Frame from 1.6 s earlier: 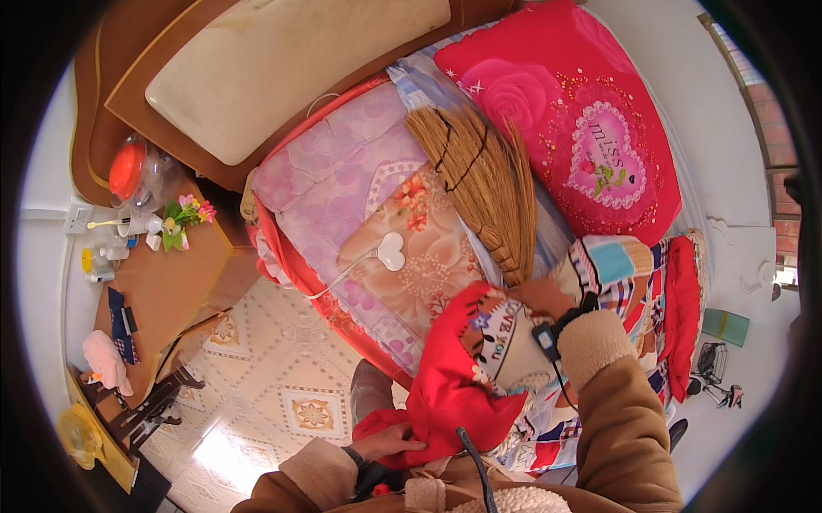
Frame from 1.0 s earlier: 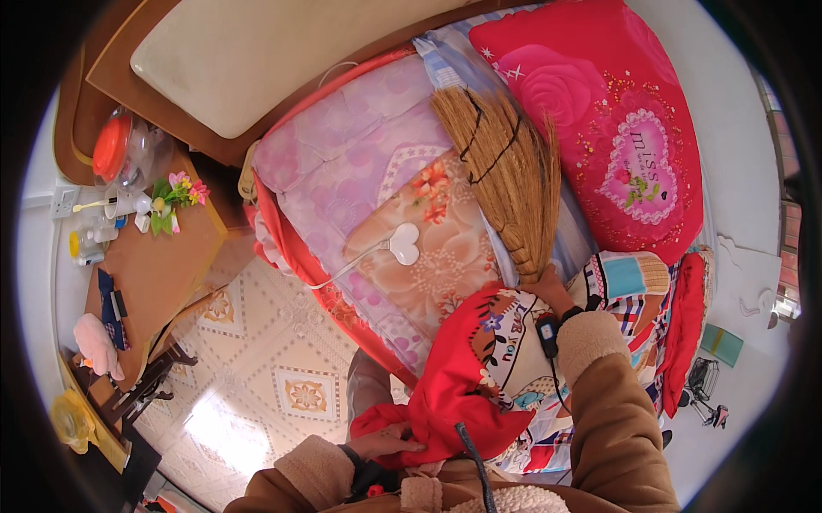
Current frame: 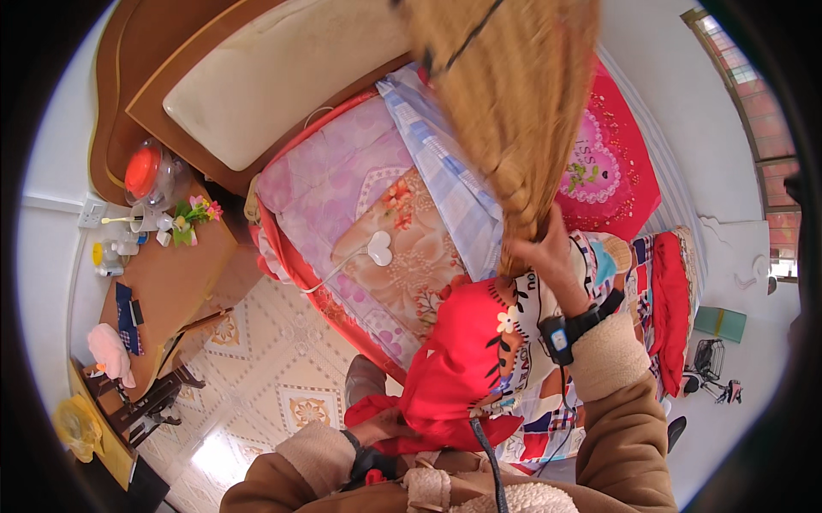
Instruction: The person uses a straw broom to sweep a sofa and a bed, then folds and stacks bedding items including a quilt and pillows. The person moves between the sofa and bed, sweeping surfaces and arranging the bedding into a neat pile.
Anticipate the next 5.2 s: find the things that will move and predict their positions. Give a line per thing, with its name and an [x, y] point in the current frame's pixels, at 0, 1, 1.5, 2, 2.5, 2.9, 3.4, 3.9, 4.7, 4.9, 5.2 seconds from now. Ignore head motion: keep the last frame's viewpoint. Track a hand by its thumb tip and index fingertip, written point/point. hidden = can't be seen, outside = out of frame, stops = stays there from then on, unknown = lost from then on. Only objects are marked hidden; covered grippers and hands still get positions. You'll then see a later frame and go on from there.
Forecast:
straw broom: [516, 141] [630, 387] [590, 389] [680, 337] [604, 260] [550, 289] [426, 400] [443, 294] [539, 399] [588, 376] [607, 401]
patchwork quilt with red trim: [527, 353] [541, 323] [528, 318] [577, 289] [589, 266] [577, 287] stops
left hand: [419, 433]/[425, 414] [389, 326]/[414, 330] [438, 340]/[444, 342] [714, 364]/[712, 383] [289, 60]/[286, 50] [297, 252]/[294, 240] [263, 354]/[260, 343] [278, 357]/[276, 344] [340, 251]/[341, 250] [402, 283]/[402, 280] [419, 314]/[416, 311]
right hand: [509, 238]/[534, 198] [588, 434]/[585, 427] [524, 450]/[534, 436] [524, 447]/[555, 410] [555, 375]/[573, 330] [532, 404]/[554, 367] [473, 419]/[458, 390] [484, 368]/[479, 344] [501, 483]/[510, 440] [509, 476]/[520, 437] [513, 463]/[534, 438]

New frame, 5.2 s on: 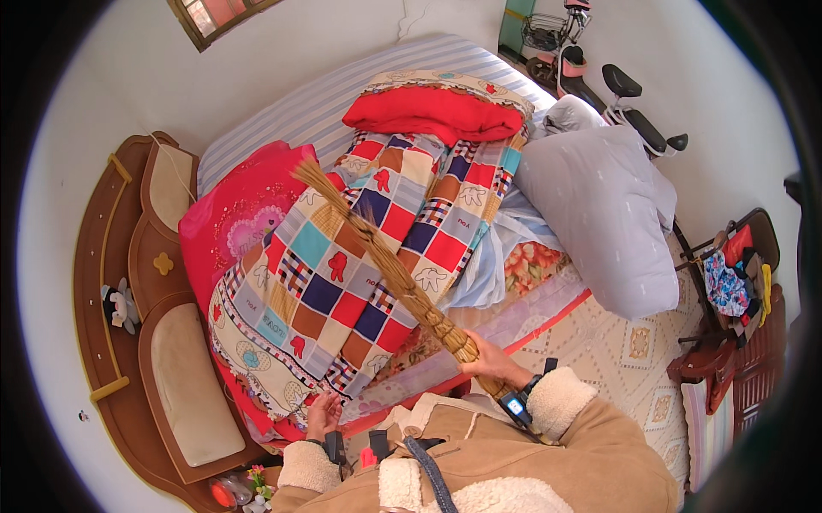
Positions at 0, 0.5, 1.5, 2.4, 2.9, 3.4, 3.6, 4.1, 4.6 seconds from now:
straw broom: [398, 276] [284, 317] [442, 363] [542, 243] [472, 179] [455, 182] [445, 148] stops
grey pillow with bow print: [572, 115] [572, 115] [572, 115] [572, 115] [572, 115] [572, 115] [572, 115] [609, 190] [616, 180]
left hand: [324, 391]/[326, 390] [309, 377]/[311, 374] [319, 373]/[319, 370] [547, 336]/[548, 325] [528, 232]/[526, 226] [522, 173]/[504, 172] [586, 144]/[563, 133] [616, 154]/[602, 132] [619, 172]/[611, 162]
right hand: [457, 369]/[456, 334] [378, 378]/[374, 343] [477, 433]/[484, 415] [582, 357]/[591, 323] [626, 270]/[627, 250] [662, 231]/[667, 230] [660, 213]/[662, 216] [656, 211]/[650, 208] [672, 218]/[666, 211]

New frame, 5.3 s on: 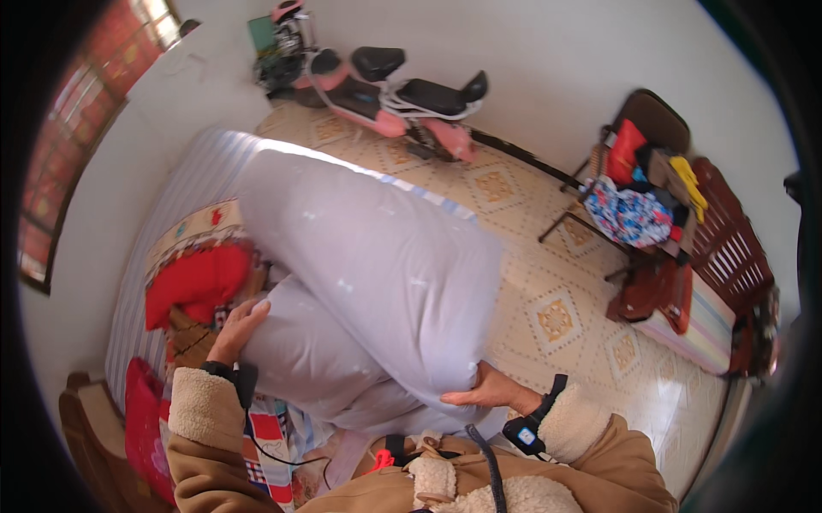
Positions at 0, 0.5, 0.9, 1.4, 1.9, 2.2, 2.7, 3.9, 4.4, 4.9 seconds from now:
grey pillow with bow print: [315, 366] [344, 386] [469, 450] [609, 389] [686, 400] [691, 413] [710, 389] [696, 242] stops
grey pillow with bow print: [379, 263] [441, 299] [598, 386] [701, 403] [764, 413] [759, 429] [771, 396] [716, 285] stops
left hand: [264, 312]/[261, 306] [317, 379]/[325, 362] [485, 477]/[481, 435] [670, 403]/[669, 379] [748, 392]/[745, 389] [749, 401]/[746, 400] [759, 371]/[756, 373] [704, 281]/[702, 277] [674, 356]/[668, 354] [619, 429]/[616, 426]
right hand: [446, 398]/[444, 374] [518, 426]/[511, 396] [633, 468]/[629, 437] [701, 462]/[705, 440] [747, 457]/[748, 448] [746, 461]/[746, 456] [765, 422]/[763, 418] [735, 321]/[732, 320] [707, 315]/[703, 313] [675, 315]/[671, 314]

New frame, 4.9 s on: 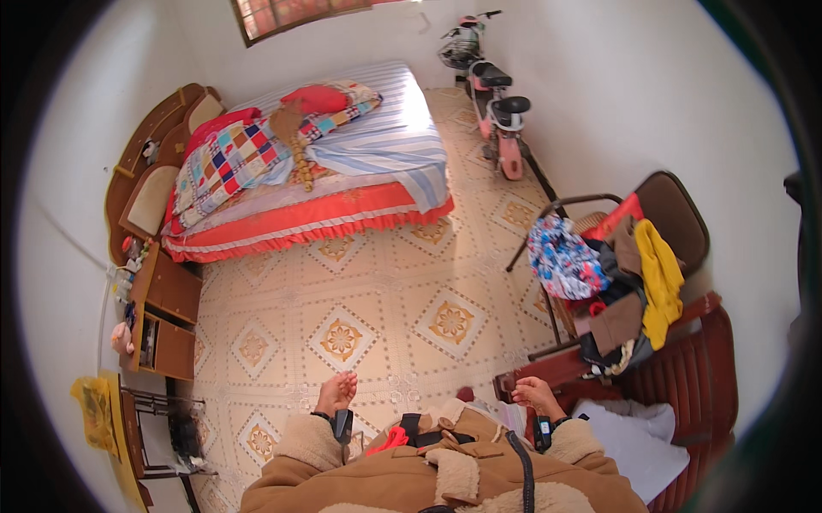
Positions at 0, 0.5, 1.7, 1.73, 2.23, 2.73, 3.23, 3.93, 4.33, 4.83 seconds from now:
straw broom: [292, 139] [292, 139] [292, 139] [292, 139] [292, 139] [293, 136] [292, 131] [375, 102] [376, 118] [376, 118]
patchwork quilt with red trim: [250, 154] [250, 154] [250, 154] [250, 154] [250, 154] [250, 154] [250, 154] [250, 154] [272, 138] [274, 146]
left hand: [344, 374]/[348, 373] [303, 335]/[306, 336] [257, 241]/[258, 243] [258, 241]/[259, 243] [240, 245]/[242, 248] [230, 230]/[231, 233] [245, 203]/[247, 206] [250, 177]/[251, 179] [252, 160]/[248, 151] [257, 163]/[255, 151]
right hand: [517, 386]/[518, 384] [467, 286]/[468, 286] [375, 177]/[377, 178] [372, 175]/[374, 176] [321, 174]/[325, 176] [308, 182]/[315, 180] [307, 167]/[316, 163] [369, 142]/[380, 136] [346, 145]/[362, 146] [325, 145]/[329, 148]

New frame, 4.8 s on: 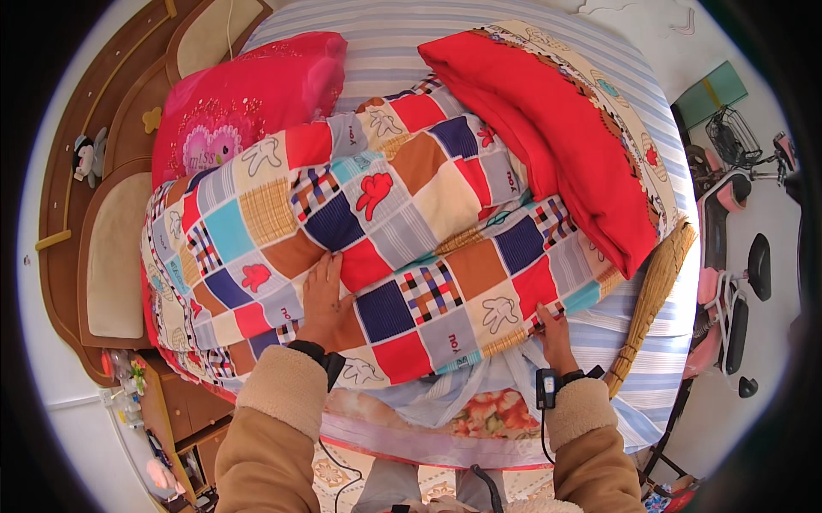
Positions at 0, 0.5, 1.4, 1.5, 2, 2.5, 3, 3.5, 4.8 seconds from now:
straw broom: [652, 298] [652, 298] [652, 298] [652, 298] [601, 415] [597, 405] [620, 433] [679, 367] [595, 482]
patchwork quilt with red trim: [398, 237] [399, 229] [390, 339] [391, 326] [426, 325] [434, 313] [428, 319] [431, 329] [377, 329]
left hand: [346, 294]/[338, 253] [334, 286]/[337, 263] [284, 461]/[293, 451] [295, 457]/[303, 445] [396, 398]/[391, 366] [432, 370]/[432, 328] [421, 349]/[431, 323] [430, 419]/[443, 402] [448, 445]/[456, 438]
right hand: [540, 306]/[541, 303] [534, 305]/[538, 303] [479, 489]/[477, 480] [504, 476]/[500, 468] [583, 431]/[593, 429] [568, 430]/[588, 417] [621, 460]/[625, 452] [675, 377]/[688, 362] [483, 377]/[511, 324]

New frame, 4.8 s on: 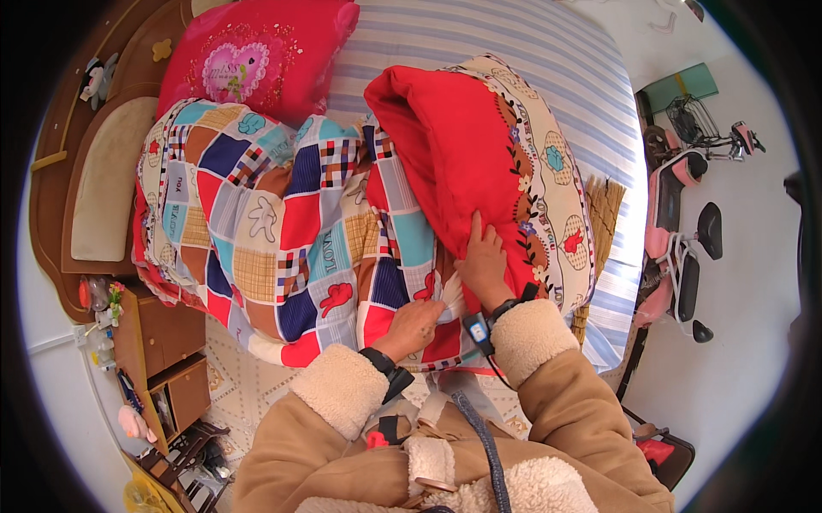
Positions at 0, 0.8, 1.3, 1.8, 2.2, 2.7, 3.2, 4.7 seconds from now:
patchwork quilt with red trim: [366, 224] [374, 240] [395, 306] [305, 256] [245, 239] [175, 255] [275, 231] [275, 231]
left hand: [431, 321]/[438, 312] [319, 376]/[337, 366] [339, 414]/[353, 412] [258, 361]/[263, 350] [191, 307]/[196, 297] [189, 327]/[188, 314] [212, 278]/[196, 256] [466, 332]/[465, 322]
right hand: [460, 260]/[484, 213] [624, 372]/[645, 339] [606, 491]/[627, 471] [507, 448]/[521, 421] [333, 213]/[337, 210] [59, 194]/[71, 166] [448, 366]/[454, 357] unknown

